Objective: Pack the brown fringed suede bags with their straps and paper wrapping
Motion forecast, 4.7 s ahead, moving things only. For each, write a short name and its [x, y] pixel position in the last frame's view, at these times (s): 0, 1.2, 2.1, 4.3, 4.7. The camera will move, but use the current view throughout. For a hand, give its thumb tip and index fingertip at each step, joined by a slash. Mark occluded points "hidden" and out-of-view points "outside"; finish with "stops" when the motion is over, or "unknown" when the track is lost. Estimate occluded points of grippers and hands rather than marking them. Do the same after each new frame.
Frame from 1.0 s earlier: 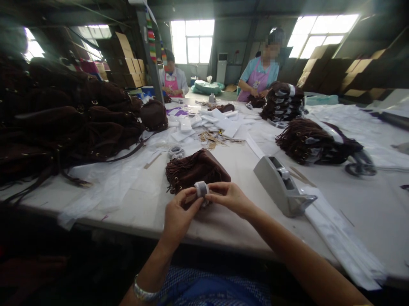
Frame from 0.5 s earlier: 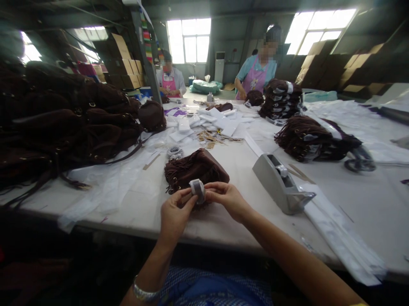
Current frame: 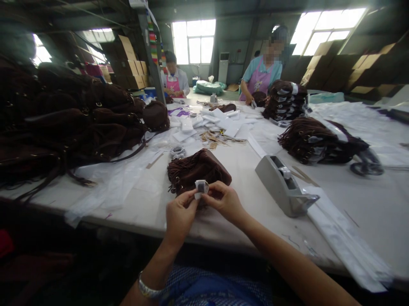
right hand: [202, 196]/[204, 192] [204, 196]/[208, 198] [206, 193]/[206, 193] [313, 187]/[308, 189] [324, 199]/[319, 201]

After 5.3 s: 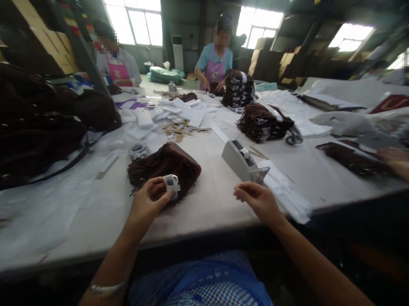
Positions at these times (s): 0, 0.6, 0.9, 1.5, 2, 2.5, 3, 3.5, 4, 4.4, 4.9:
brown fringed suede bag: [165, 167] [165, 167] [165, 167] [165, 167] [165, 167] [164, 179] [163, 197] [158, 193] [177, 185] stops
small paper-wrapped strap coil: [171, 184] [174, 186] [172, 188] [171, 188] [170, 189] [134, 221] [110, 196] [144, 158] stops
left hand: [173, 191]/[164, 182] [172, 195]/[165, 184] [169, 196]/[163, 185] [171, 197]/[164, 184] [169, 198]/[162, 187] [134, 230]/[122, 214] [112, 199]/[99, 186] [149, 232]/[131, 213] [160, 198]/[151, 182] [169, 192]/[154, 174] [160, 193]/[152, 178]
right hand: [234, 191]/[234, 191] [175, 194]/[176, 186] [175, 195]/[175, 189] [178, 190]/[175, 184] [175, 189]/[171, 184] [186, 169]/[183, 157] [197, 213]/[191, 206] [192, 186]/[189, 169] [203, 199]/[206, 178] [200, 185]/[203, 173] [201, 186]/[203, 175]

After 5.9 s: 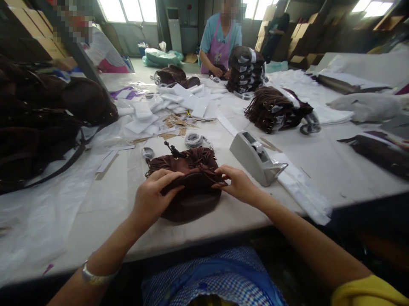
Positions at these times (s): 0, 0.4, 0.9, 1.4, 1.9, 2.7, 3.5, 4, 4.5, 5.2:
brown fringed suede bag: [188, 183] [186, 181] [189, 181] [183, 178] [185, 177] [185, 178] [197, 180] [198, 180] [196, 182] [194, 182]
left hand: [181, 185]/[183, 175] [178, 195]/[182, 192] [192, 185]/[192, 165] [196, 197]/[208, 194] [194, 198]/[206, 187] [207, 189]/[216, 179] [222, 188]/[225, 186] [224, 191]/[228, 186] [191, 186]/[195, 177] [190, 188]/[197, 176]
right hand: [213, 186]/[214, 178] [219, 187]/[214, 182] [217, 180]/[208, 175] [213, 180]/[209, 180] [228, 177]/[225, 178] [218, 189]/[217, 190] [221, 190]/[226, 183] [220, 190]/[224, 188] [224, 189]/[223, 178] [226, 190]/[225, 186]

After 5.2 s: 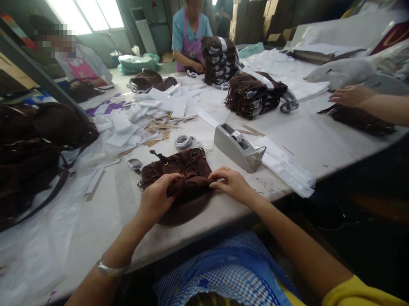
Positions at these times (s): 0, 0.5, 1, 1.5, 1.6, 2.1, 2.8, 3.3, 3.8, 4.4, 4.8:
brown fringed suede bag: [178, 184] [179, 183] [177, 184] [176, 185] [177, 187] [177, 188] [173, 184] [166, 181] [172, 184] [179, 190] [178, 193]
left hand: [176, 190]/[180, 178] [173, 189]/[179, 175] [138, 211]/[138, 203] [149, 218]/[148, 214] [148, 217]/[145, 209] [166, 196]/[167, 187] [170, 210]/[175, 198] [178, 200]/[179, 187] [184, 212]/[193, 199] [186, 233]/[196, 220] [194, 209]/[195, 190]
right hand: [211, 185]/[209, 181] [216, 178]/[210, 175] [207, 176]/[201, 173] [214, 181]/[205, 178] [213, 181]/[205, 177] [198, 213]/[186, 210] [194, 228]/[184, 210] [193, 193]/[183, 184] [219, 182]/[206, 181] [203, 216]/[195, 204] [213, 193]/[210, 191]

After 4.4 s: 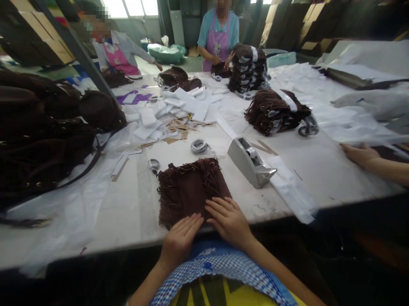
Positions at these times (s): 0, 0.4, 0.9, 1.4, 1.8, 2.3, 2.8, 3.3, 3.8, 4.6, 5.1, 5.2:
left hand: [194, 229]/[204, 220] [202, 210]/[206, 194] [202, 212]/[205, 196] [201, 224]/[199, 203] [189, 231]/[191, 216] [167, 194]/[168, 184] [175, 182]/[178, 170] [146, 197]/[142, 201] [181, 185]/[183, 180] [173, 182]/[177, 175] [171, 175]/[177, 177] [172, 178]/[180, 180]
right hand: [210, 218]/[205, 206] [222, 201]/[219, 198] [206, 183]/[206, 171] [201, 196]/[201, 183] [182, 202]/[177, 194] [186, 206]/[179, 200] [186, 203]/[180, 199] [186, 203]/[181, 199] [197, 188]/[191, 177] [194, 187]/[188, 182] [198, 185]/[192, 173] [198, 185]/[193, 174]

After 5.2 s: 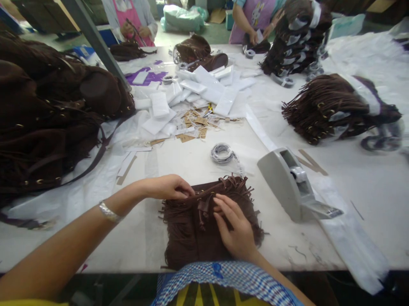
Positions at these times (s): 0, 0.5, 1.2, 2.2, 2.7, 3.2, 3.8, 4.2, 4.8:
brown fringed suede bag: [210, 223] [211, 222] [211, 224] [213, 220] [213, 222] [213, 222] [206, 219] [206, 216] [204, 213]
left hand: [187, 198]/[196, 200] [190, 201]/[200, 202] [197, 213]/[201, 213] [192, 191]/[196, 189] [199, 218]/[210, 203] [212, 206]/[214, 198] [187, 214]/[196, 206] [165, 212]/[183, 205] [178, 217]/[176, 202]
right hand: [220, 215]/[215, 200] [221, 218]/[211, 204] [219, 212]/[210, 211] [224, 201]/[215, 194] [223, 200]/[219, 194] [218, 208]/[216, 195] [229, 208]/[211, 199] [203, 210]/[197, 209] [207, 217]/[206, 219]

